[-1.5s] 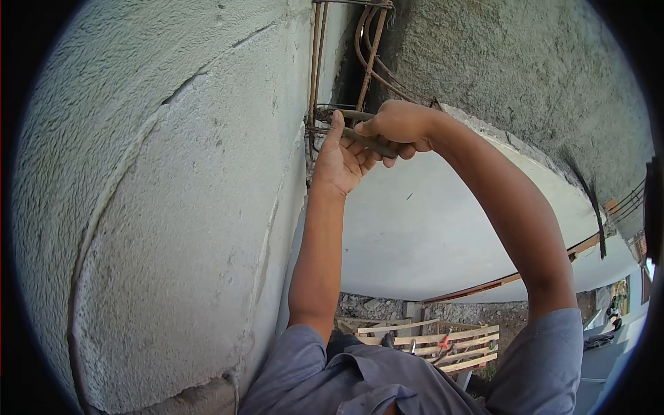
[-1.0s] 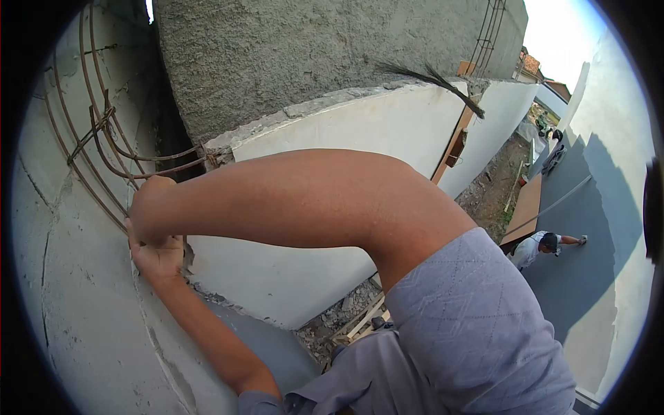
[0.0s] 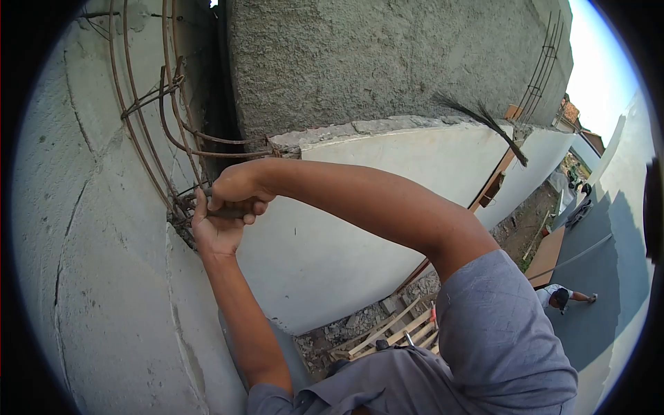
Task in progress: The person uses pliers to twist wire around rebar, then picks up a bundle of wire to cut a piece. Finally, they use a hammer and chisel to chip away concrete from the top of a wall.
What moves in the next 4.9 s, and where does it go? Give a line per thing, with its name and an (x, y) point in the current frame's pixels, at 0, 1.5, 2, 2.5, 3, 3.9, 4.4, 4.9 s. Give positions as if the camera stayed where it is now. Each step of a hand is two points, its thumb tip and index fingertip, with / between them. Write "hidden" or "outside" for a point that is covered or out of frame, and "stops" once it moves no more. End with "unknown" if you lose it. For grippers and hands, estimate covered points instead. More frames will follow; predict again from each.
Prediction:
metal pincer pliers: (218, 205) (212, 207) (208, 208) (204, 208) (200, 209) (195, 216) (204, 210) (223, 225)
left hand: (194, 189)/(219, 184) (191, 192)/(205, 185) (184, 197)/(203, 187) (188, 195)/(200, 186) (188, 192)/(199, 188) (179, 196)/(210, 190) (190, 196)/(207, 195) (225, 215)/(243, 203)
right hand: (220, 211)/(229, 220) (216, 212)/(232, 222) (208, 222)/(214, 214) (230, 204)/(220, 191) (215, 220)/(231, 215) (218, 220)/(225, 217) (223, 222)/(225, 206) (252, 236)/(267, 248)

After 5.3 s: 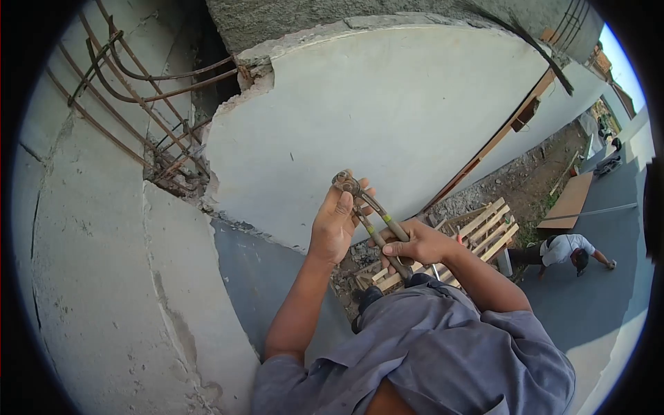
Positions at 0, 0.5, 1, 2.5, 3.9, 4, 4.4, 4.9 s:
metal pincer pliers: (371, 216) (449, 216) (482, 219) (493, 229) (504, 193) (506, 187) (591, 134) (557, 72)
short bent piece of wire: hidden (438, 206) (462, 186) (477, 229) (494, 187) (494, 178) (476, 48) hidden
left hand: (344, 193)/(356, 178) (443, 205)/(438, 214) (456, 179)/(460, 189) (476, 226)/(478, 232) (499, 186)/(500, 193) (494, 176)/(497, 182) (482, 57)/(479, 70) (460, 7)/(444, 12)
right hand: (384, 250)/(373, 247) (462, 246)/(452, 230) (495, 239)/(489, 220) (486, 239)/(485, 237) (501, 204)/(500, 208) (505, 196)/(502, 199) (585, 125)/(580, 132) (548, 56)/(546, 62)

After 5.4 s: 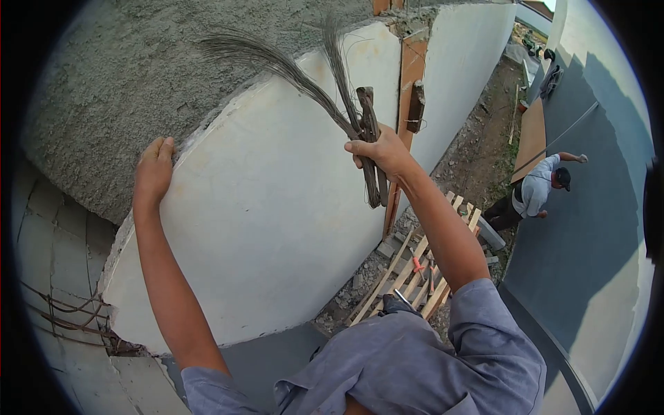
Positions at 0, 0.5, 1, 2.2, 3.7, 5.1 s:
metal pincer pliers: (372, 137) (451, 294) hidden (451, 323) (474, 274) (498, 280)
bundle of tie wire: (348, 124) (446, 263) (416, 287) (442, 305) (464, 261) (489, 259)
left hand: (169, 138)/(168, 154) (170, 139)/(172, 152) (165, 144)/(169, 153) (149, 146)/(151, 151) (266, 47)/(262, 61) (286, 52)/(271, 64)
right hand: (348, 147)/(357, 139) (442, 287)/(447, 285) (436, 331)/(441, 329) (446, 317)/(450, 320) (471, 275)/(476, 277) (493, 273)/(500, 271)

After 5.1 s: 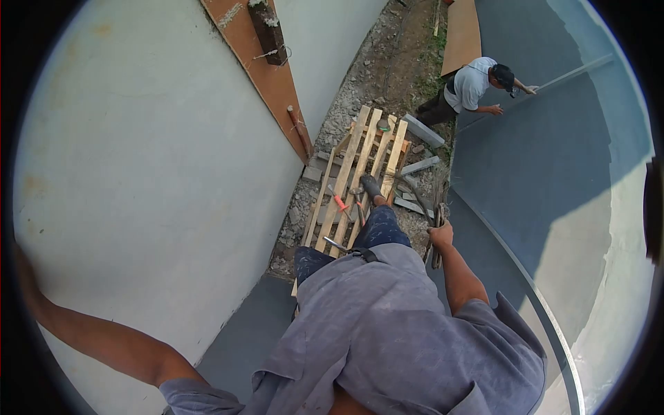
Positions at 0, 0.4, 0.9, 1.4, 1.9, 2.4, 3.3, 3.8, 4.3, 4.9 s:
metal pincer pliers: (438, 230) (403, 166) (383, 154) (387, 149) (382, 147) (382, 147) (382, 147) (382, 147) (382, 147) hidden
bundle of tie wire: (423, 205) (390, 156) (372, 149) (375, 154) (370, 150) stops
chisel with orange hand guard: (339, 202) (339, 202) (339, 202) (339, 202) (339, 202) (339, 202) (308, 268) (323, 261) (296, 244) (230, 116)
steel-headed hammer: (359, 205) (359, 205) (359, 205) (359, 205) (359, 205) (359, 205) (358, 199) (347, 207) (289, 231) (332, 135)
right hand: (430, 230)/(439, 223) (401, 163)/(406, 156) (384, 152)/(383, 144) (383, 146)/(382, 139) (361, 169)/(357, 170) (351, 210)/(353, 205) (345, 202)/(353, 194) (338, 208)/(342, 208) (285, 243)/(294, 235) (342, 158)/(339, 162)

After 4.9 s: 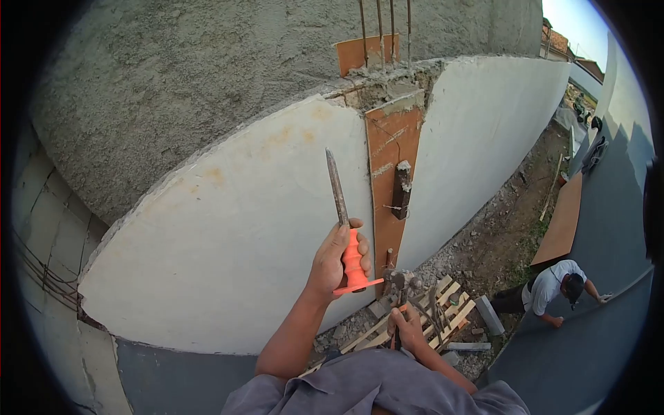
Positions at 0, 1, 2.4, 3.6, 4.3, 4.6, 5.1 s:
chisel with orange hand guard: (348, 241) (360, 155) (361, 156) (343, 161) (295, 90) (305, 87) (323, 206)
steel-headed hammer: (400, 293) (493, 361) (464, 306) (427, 266) (441, 279) (444, 282) (429, 289)
white plaster chunk: hidden hidden hidden (288, 96) (306, 106) (334, 122) hidden
left hand: (335, 224)/(361, 226) (348, 143)/(361, 145) (351, 146)/(363, 148) (338, 154)/(352, 163) (307, 100)/(292, 95) (342, 94)/(326, 92) (319, 194)/(331, 203)
right hand: (396, 310)/(393, 312) (462, 362)/(459, 328) (419, 276)/(417, 289) (401, 263)/(405, 274) (418, 282)/(417, 280) (422, 288)/(424, 288) (407, 297)/(411, 298)

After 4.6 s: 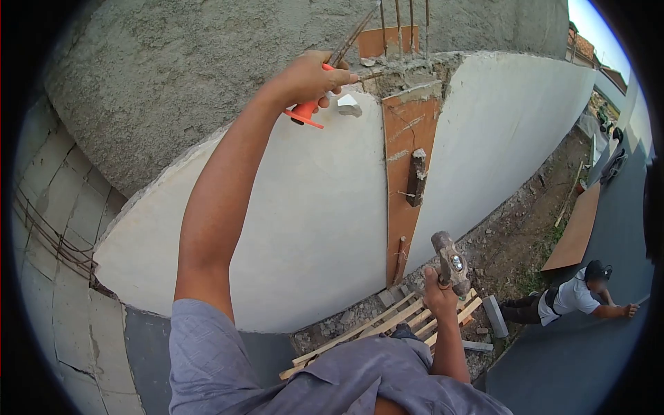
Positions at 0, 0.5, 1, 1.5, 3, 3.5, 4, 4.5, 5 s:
chisel with orange hand guard: (326, 73) (331, 189) (341, 165) (342, 162) (300, 191) (305, 182) (311, 170) (309, 205) (279, 105)
steel-headed hammer: (448, 270) (431, 274) (501, 384) (443, 307) (439, 327) (400, 306) (382, 263) (437, 300) (446, 275)
left hand: (356, 79)/(342, 77) (331, 170)/(342, 178) (339, 149)/(345, 152) (340, 147)/(346, 150) (297, 172)/(307, 177) (301, 165)/(307, 168) (308, 163)/(315, 166) (313, 190)/(325, 206) (289, 115)/(280, 106)
right hand: (426, 272)/(428, 274) (409, 278)/(413, 280) (473, 367)/(463, 342) (394, 261)/(395, 268) (395, 316)/(405, 306) (370, 288)/(376, 286) (366, 281)/(370, 281) (398, 278)/(398, 284) (414, 263)/(420, 278)

